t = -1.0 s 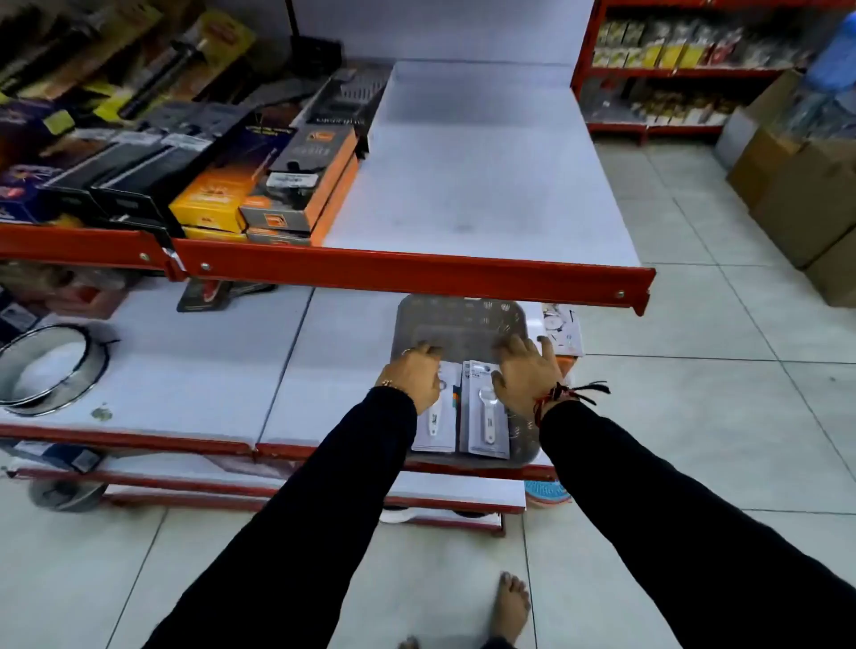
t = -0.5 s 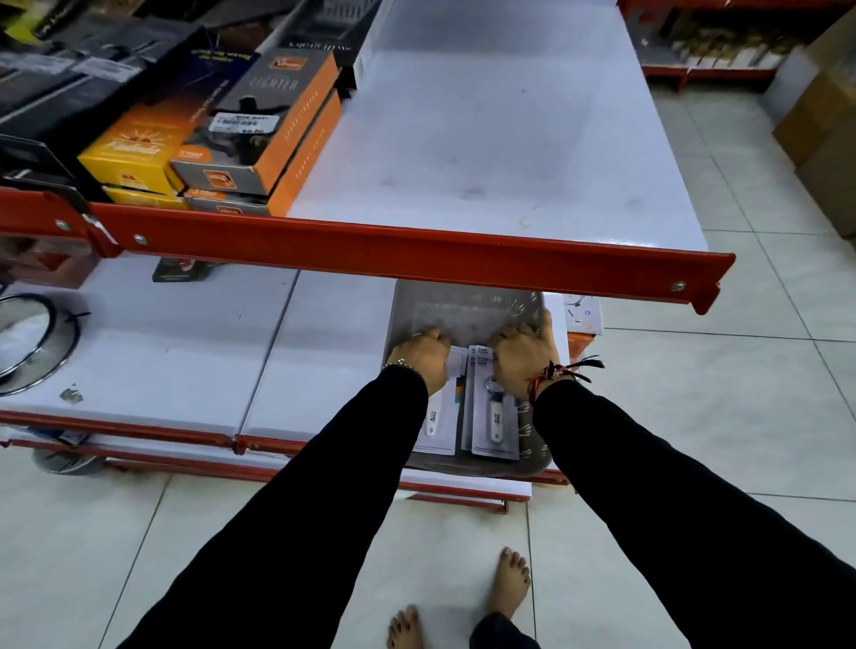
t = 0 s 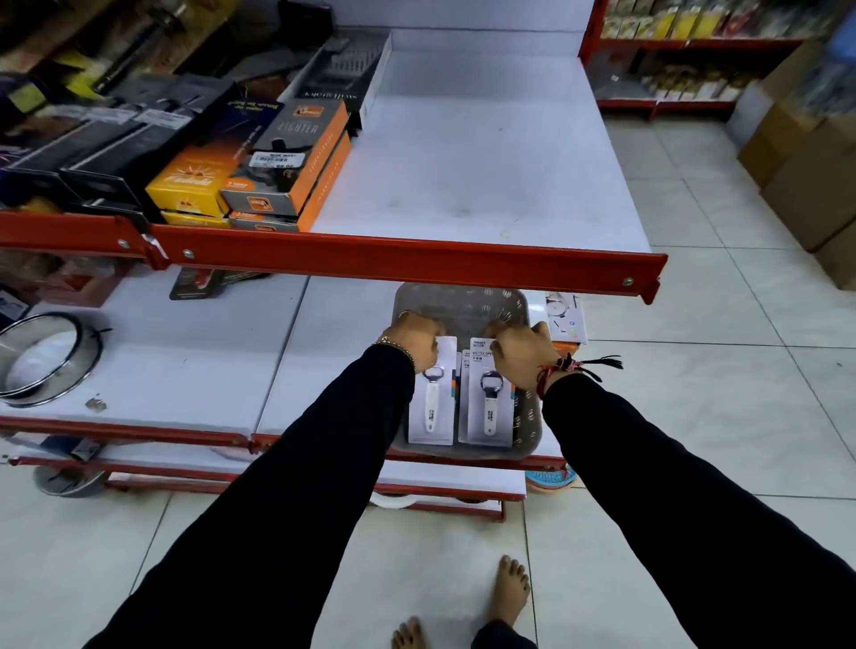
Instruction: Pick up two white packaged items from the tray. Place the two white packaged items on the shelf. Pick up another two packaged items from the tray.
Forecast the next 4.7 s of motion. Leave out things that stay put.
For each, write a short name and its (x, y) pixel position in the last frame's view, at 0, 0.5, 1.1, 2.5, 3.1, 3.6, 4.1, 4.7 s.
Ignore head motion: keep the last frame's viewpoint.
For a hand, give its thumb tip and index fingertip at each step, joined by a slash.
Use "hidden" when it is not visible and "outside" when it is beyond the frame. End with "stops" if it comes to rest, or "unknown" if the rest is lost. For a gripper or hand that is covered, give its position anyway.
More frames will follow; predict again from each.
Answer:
packaged white-handled bottle opener: (433, 391) (419, 386) (385, 140) hidden (398, 198) stops
packaged white-handled bottle opener: (490, 393) (498, 389) (514, 133) (465, 205) stops
packaged dark-handled bottle opener: hidden (406, 485) (406, 485) (406, 485) (406, 485) (439, 392) (437, 388) (415, 445)
packaged dark-handled bottle opener: hidden (472, 441) (472, 441) (472, 441) (472, 441) (479, 396) (483, 393) (500, 424)
left hand: (428, 340)/(436, 336) (390, 319)/(417, 302) (351, 5)/outside (415, 182)/(429, 153) (433, 352)/(442, 329) (436, 373)/(444, 348) (430, 350)/(438, 336) (406, 347)/(428, 314)
right hand: (501, 347)/(489, 334) (539, 345)/(510, 303) (592, 5)/outside (500, 176)/(488, 146) (503, 375)/(494, 344) (478, 369)/(478, 343) (489, 352)/(483, 345) (546, 349)/(517, 314)

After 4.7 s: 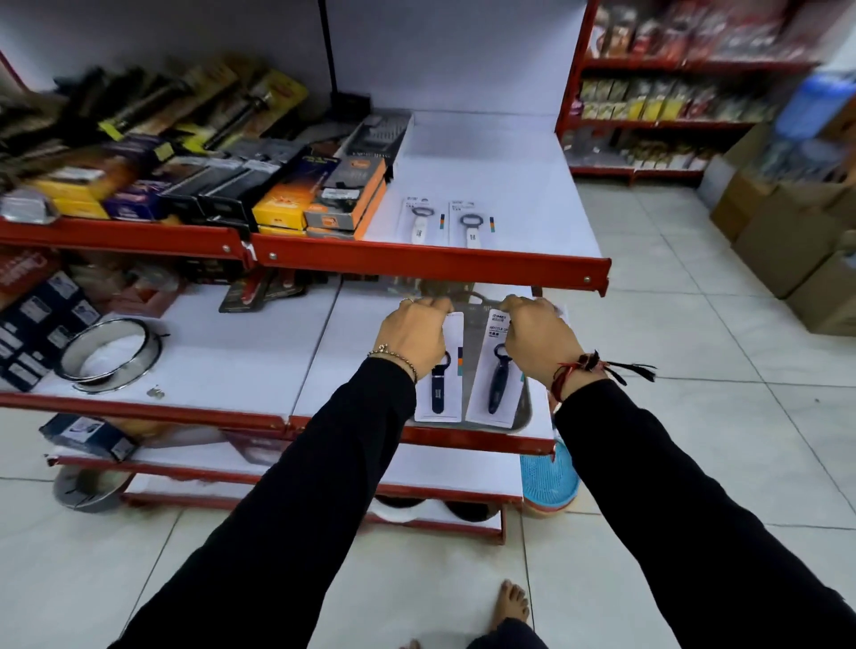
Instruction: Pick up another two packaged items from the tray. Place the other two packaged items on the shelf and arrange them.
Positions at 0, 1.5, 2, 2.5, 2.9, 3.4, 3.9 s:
packaged white-handled bottle opener: (472, 226) (472, 226) (472, 226) (472, 225) (465, 228) (464, 220) (463, 212)
packaged dark-handled bottle opener: (440, 369) (519, 236) stops
packaged dark-handled bottle opener: (498, 372) (564, 241) stops
left hand: (428, 326)/(444, 304) (509, 197)/(514, 194) (475, 193)/(487, 178) (410, 230)/(428, 212) (413, 232)/(430, 212) (511, 224)/(513, 205) (524, 246)/(513, 237)
right hand: (530, 326)/(509, 305) (563, 200)/(546, 193) (551, 183)/(535, 169) (480, 234)/(467, 221) (474, 233)/(461, 219) (571, 223)/(555, 205) (576, 239)/(567, 224)

